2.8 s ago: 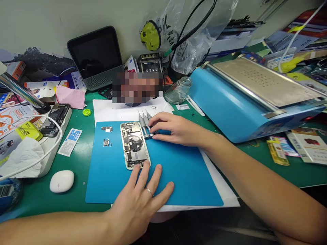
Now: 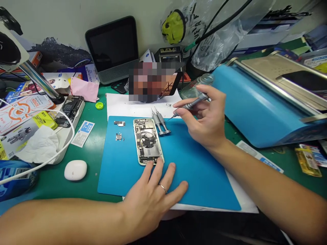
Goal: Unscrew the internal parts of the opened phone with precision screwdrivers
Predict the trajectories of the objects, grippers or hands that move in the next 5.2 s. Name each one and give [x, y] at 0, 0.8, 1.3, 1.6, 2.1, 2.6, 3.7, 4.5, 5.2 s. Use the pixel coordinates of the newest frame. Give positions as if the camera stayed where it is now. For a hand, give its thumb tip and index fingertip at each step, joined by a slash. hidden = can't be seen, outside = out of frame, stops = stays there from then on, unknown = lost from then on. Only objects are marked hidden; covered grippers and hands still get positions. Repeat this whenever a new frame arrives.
silver-gray precision screwdriver: [191, 105] [158, 144] [158, 144] [158, 144] [159, 142] [158, 141] [154, 147] [151, 152] [151, 155]
left hand: [165, 207]/[186, 182] [176, 201]/[188, 185] [175, 204]/[188, 187] [172, 206]/[187, 187] [172, 204]/[187, 185] [171, 204]/[187, 185] [169, 205]/[188, 187] [169, 203]/[188, 187] [168, 206]/[188, 186]
right hand: [178, 110]/[194, 88] [152, 154]/[167, 136] [152, 153]/[163, 134] [153, 152]/[166, 133] [154, 151]/[167, 132] [154, 150]/[161, 130] [150, 155]/[155, 138] [149, 159]/[151, 143] [150, 160]/[150, 153]

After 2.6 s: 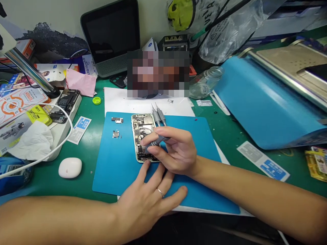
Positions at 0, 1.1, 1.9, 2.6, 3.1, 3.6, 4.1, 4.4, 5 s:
silver-gray precision screwdriver: [155, 142] [150, 148] [147, 153] [147, 156] [148, 153] [147, 156] [147, 154] [148, 154] [149, 151]
right hand: [150, 150]/[158, 131] [146, 156]/[151, 139] [145, 159]/[146, 145] [146, 161]/[145, 155] [146, 157]/[147, 153] [149, 156]/[146, 151] [146, 158]/[146, 149] [147, 157]/[146, 147] [149, 153]/[147, 145]

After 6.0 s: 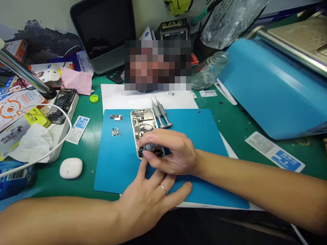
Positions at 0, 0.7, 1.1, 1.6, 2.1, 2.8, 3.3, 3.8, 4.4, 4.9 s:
silver-gray precision screwdriver: [149, 147] [152, 136] [152, 133] [150, 131] [151, 130] [152, 129] [153, 129] [153, 128] [162, 127] [177, 107]
left hand: [168, 199]/[189, 183] [167, 198]/[189, 182] [165, 201]/[188, 179] [164, 202]/[188, 179] [164, 202]/[188, 179] [168, 198]/[189, 180] [166, 198]/[188, 180] [167, 200]/[188, 180] [162, 203]/[186, 178] [168, 204]/[186, 179]
right hand: [145, 151]/[143, 140] [146, 144]/[149, 123] [145, 142]/[145, 123] [144, 139]/[144, 120] [144, 138]/[145, 119] [145, 136]/[149, 116] [147, 137]/[148, 117] [145, 139]/[147, 118] [153, 136]/[163, 109] [171, 105]/[163, 105]

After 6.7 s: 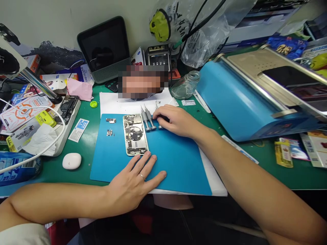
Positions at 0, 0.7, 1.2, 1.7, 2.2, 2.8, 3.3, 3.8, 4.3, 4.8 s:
silver-gray precision screwdriver: [158, 120] [156, 121] [157, 117] [153, 116] stops
dark gray precision screwdriver: [149, 116] [149, 116] [149, 116] [149, 116] [149, 116] [149, 116] [147, 119] [184, 106] [174, 110] [171, 108]
right hand: [158, 118]/[153, 120] [159, 118]/[154, 120] [154, 123]/[153, 124] [157, 120]/[151, 124] [154, 121]/[147, 125] [155, 127]/[147, 127] [151, 130]/[146, 129] [206, 95]/[193, 99] [184, 102]/[173, 104] [168, 105]/[170, 97]

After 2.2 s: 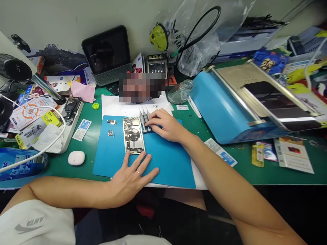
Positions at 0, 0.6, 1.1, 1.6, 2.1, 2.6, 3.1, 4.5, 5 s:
dark gray precision screwdriver: [146, 118] [146, 118] [145, 122] [177, 113] [169, 115] [166, 113] [167, 110] hidden [142, 133]
right hand: [151, 124]/[145, 127] [152, 129]/[145, 129] [149, 132]/[144, 131] [195, 105]/[185, 107] [177, 110]/[169, 109] [164, 111]/[166, 103] [161, 113]/[172, 95] unknown

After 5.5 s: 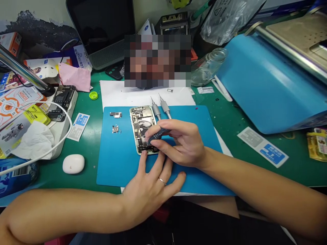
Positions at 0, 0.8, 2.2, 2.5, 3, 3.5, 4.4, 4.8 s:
dark gray precision screwdriver: [158, 135] [154, 134] [154, 133] [154, 132] [158, 128] [156, 132] [156, 129] [159, 125]
left hand: [169, 185]/[183, 171] [169, 185]/[183, 171] [171, 183]/[184, 170] [170, 184]/[183, 170] [170, 183]/[184, 169] [170, 184]/[183, 170] [170, 184]/[184, 169] [173, 199]/[183, 169]
right hand: [154, 144]/[161, 124] [151, 142]/[152, 123] [151, 141]/[152, 122] [152, 141]/[155, 120] [153, 137]/[158, 117] [152, 140]/[156, 121] [151, 138]/[157, 120] [155, 134]/[163, 116]

